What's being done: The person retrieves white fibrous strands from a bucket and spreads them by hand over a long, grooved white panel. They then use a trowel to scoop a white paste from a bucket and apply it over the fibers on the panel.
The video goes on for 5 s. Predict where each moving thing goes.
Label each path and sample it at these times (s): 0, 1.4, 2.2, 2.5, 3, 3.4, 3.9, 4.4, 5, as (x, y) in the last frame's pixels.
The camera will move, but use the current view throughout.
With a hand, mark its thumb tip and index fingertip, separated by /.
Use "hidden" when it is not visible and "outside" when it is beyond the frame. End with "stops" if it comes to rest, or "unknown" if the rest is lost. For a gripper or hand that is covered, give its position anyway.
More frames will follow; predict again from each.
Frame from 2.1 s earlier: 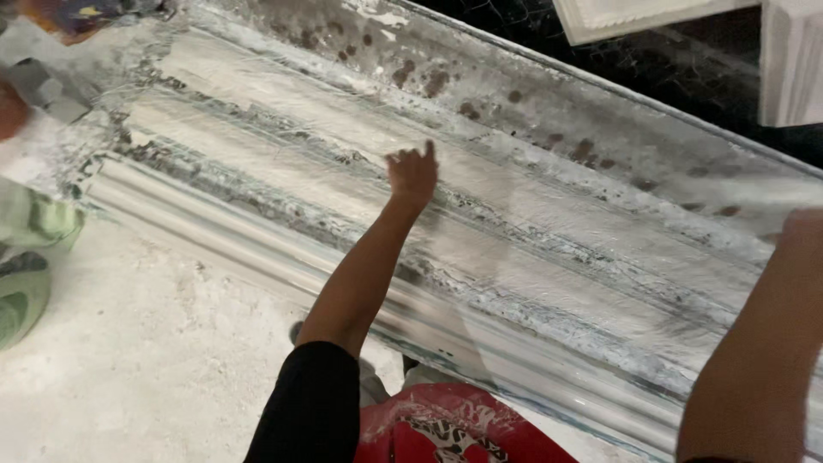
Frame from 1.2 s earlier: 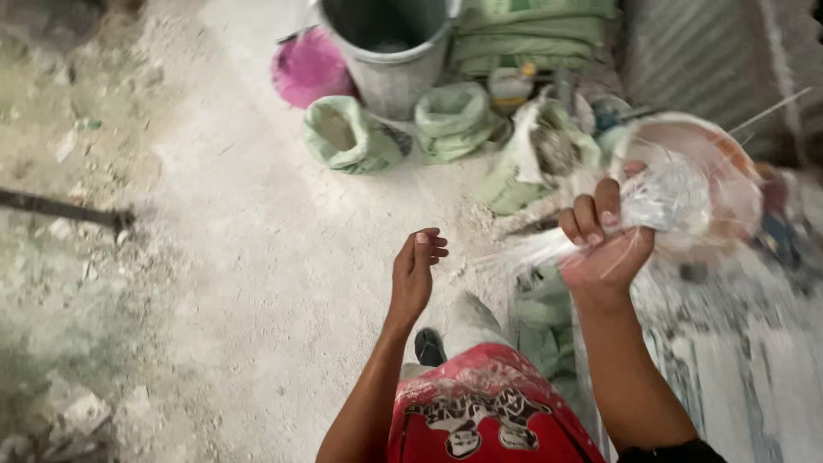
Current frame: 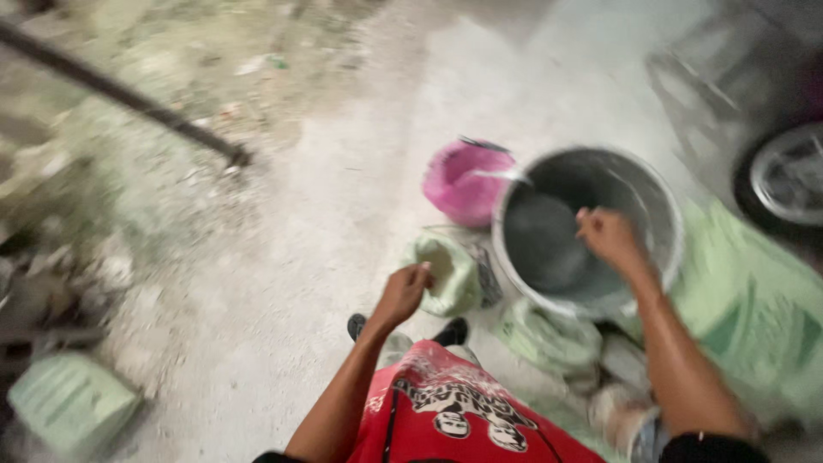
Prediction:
long white fiber strands: hidden hidden outside outside (133, 148) (178, 430) outside outside outside
left hand: (426, 262)/(431, 278) outside outside outside (13, 74)/(48, 86) (149, 380)/(158, 379) outside outside outside
right hand: (581, 212)/(583, 229) (146, 46)/(141, 51) outside outside (183, 194)/(189, 196) outside outside outside outside

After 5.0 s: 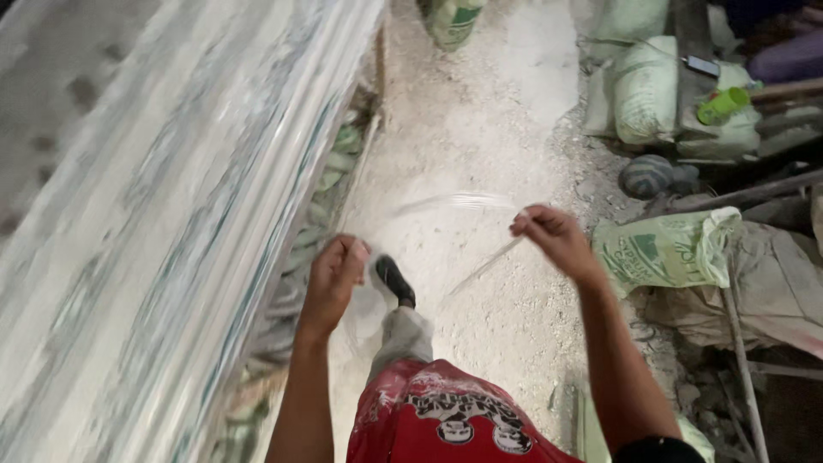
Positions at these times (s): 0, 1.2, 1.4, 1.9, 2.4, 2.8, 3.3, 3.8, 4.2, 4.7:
long white fiber strands: (463, 202) (371, 32) (346, 39) (313, 102) (303, 132) (301, 150) (316, 160) (285, 198) (265, 234) (232, 319)
left hand: (361, 250)/(366, 259) (301, 59)/(308, 64) (254, 122)/(254, 129) (220, 251)/(222, 251) (218, 323)/(218, 317) (226, 324)/(226, 319) (241, 310)/(238, 314) (243, 272)/(231, 275) (250, 292)/(236, 278) outside
right hand: (518, 223)/(511, 228) outside outside (386, 8)/(382, 4) (377, 26)/(367, 18) (377, 29)/(367, 22) (386, 29)/(373, 29) (313, 120)/(304, 120) (270, 183)/(272, 178) (287, 177)/(291, 171)

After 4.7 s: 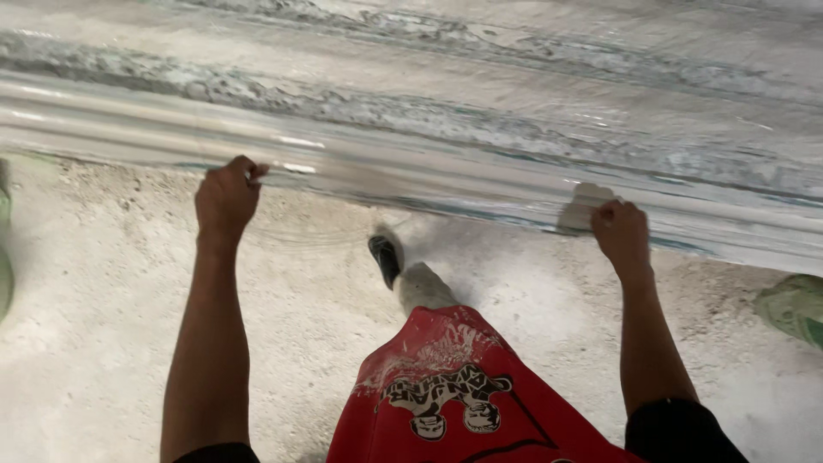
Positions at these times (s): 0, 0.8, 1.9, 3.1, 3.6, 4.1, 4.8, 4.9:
long white fiber strands: (424, 197) (333, 189) (122, 140) (17, 126) hidden hidden hidden hidden
left hand: (262, 169)/(255, 171) (176, 166)/(176, 151) outside outside outside outside outside outside
right hand: (592, 209)/(599, 211) (511, 210)/(517, 213) (277, 160)/(287, 167) outside outside outside outside outside

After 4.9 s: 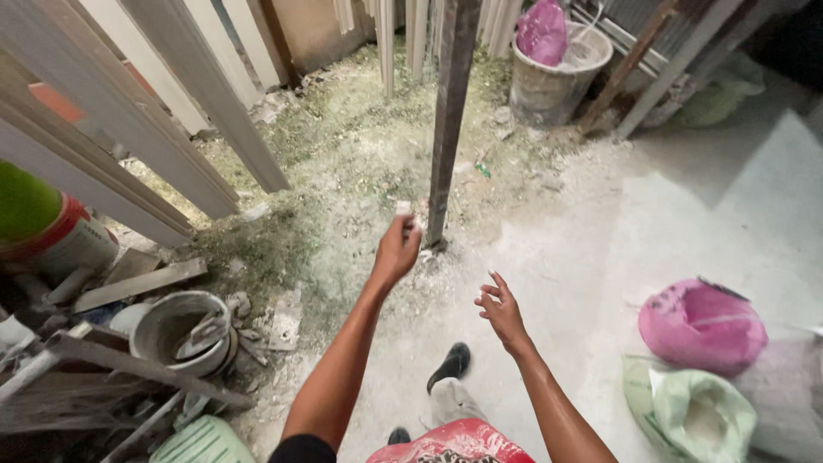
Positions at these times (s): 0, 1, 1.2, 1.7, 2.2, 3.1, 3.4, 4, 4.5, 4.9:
long white fiber strands: hidden outside outside (540, 183) outside outside hidden hidden hidden hidden
left hand: (417, 229)/(411, 217) outside outside (446, 24)/(447, 43) outside outside unknown
right hand: (483, 294)/(492, 273) (505, 123)/(497, 115) (507, 133)/(499, 125) (481, 156)/(513, 137) outside outside outside unknown

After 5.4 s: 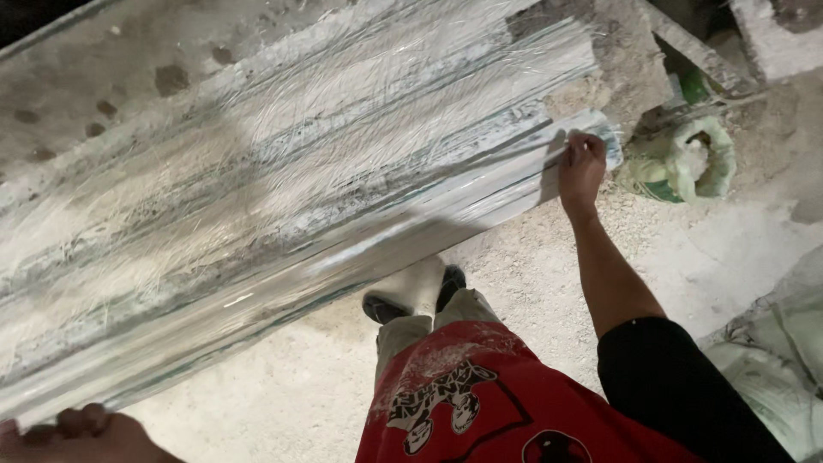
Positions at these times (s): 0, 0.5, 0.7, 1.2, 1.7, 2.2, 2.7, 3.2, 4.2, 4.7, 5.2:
long white fiber strands: (321, 264) (320, 274) (314, 281) (325, 271) (318, 265) (214, 306) (143, 338) (122, 360) outside outside outside
left hand: (7, 442)/(37, 440) outside outside/(24, 457) (71, 372)/(79, 356) (145, 329)/(153, 327) (154, 336)/(152, 327) outside (26, 398)/(28, 407) outside outside outside
right hand: (570, 142)/(569, 135) (548, 159)/(549, 147) (545, 157)/(547, 146) (548, 159)/(551, 153) (488, 164)/(509, 145) (252, 267)/(264, 264) (292, 252)/(304, 247) (208, 314)/(220, 309) (90, 368)/(104, 362) (27, 391)/(45, 392) outside

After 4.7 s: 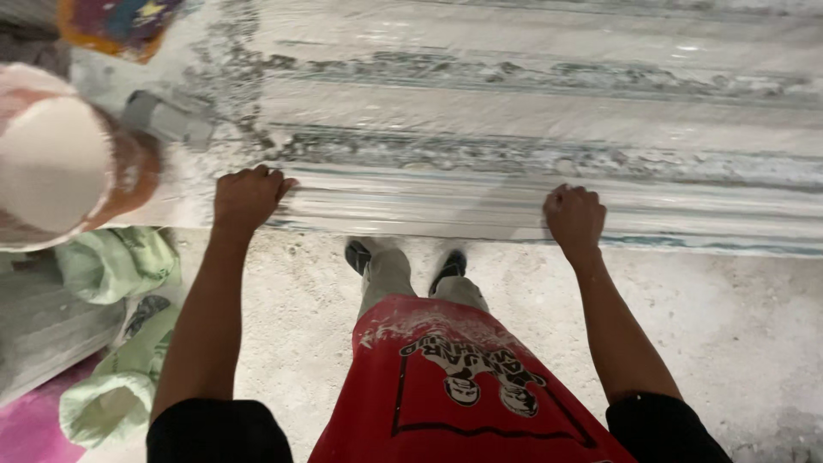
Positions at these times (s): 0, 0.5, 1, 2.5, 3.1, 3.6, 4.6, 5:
long white fiber strands: (418, 193) (339, 184) (374, 191) hidden hidden hidden hidden hidden
gray plastic scoop: (170, 120) (170, 120) (170, 120) (125, 27) (43, 145) (121, 160) (155, 69) (275, 96)
left hand: (295, 178)/(274, 184) (265, 185)/(264, 181) (283, 182)/(274, 180) (69, 64)/(89, 43) (32, 152)/outside (126, 175)/(107, 145) (92, 88)/(116, 75) (240, 99)/(242, 94)
right hand: (556, 197)/(562, 206) (393, 191)/(397, 191) (309, 189)/(295, 182) (346, 172)/(345, 165) (290, 173)/(284, 164) (296, 179)/(293, 172) (432, 168)/(428, 159) (484, 191)/(481, 184)

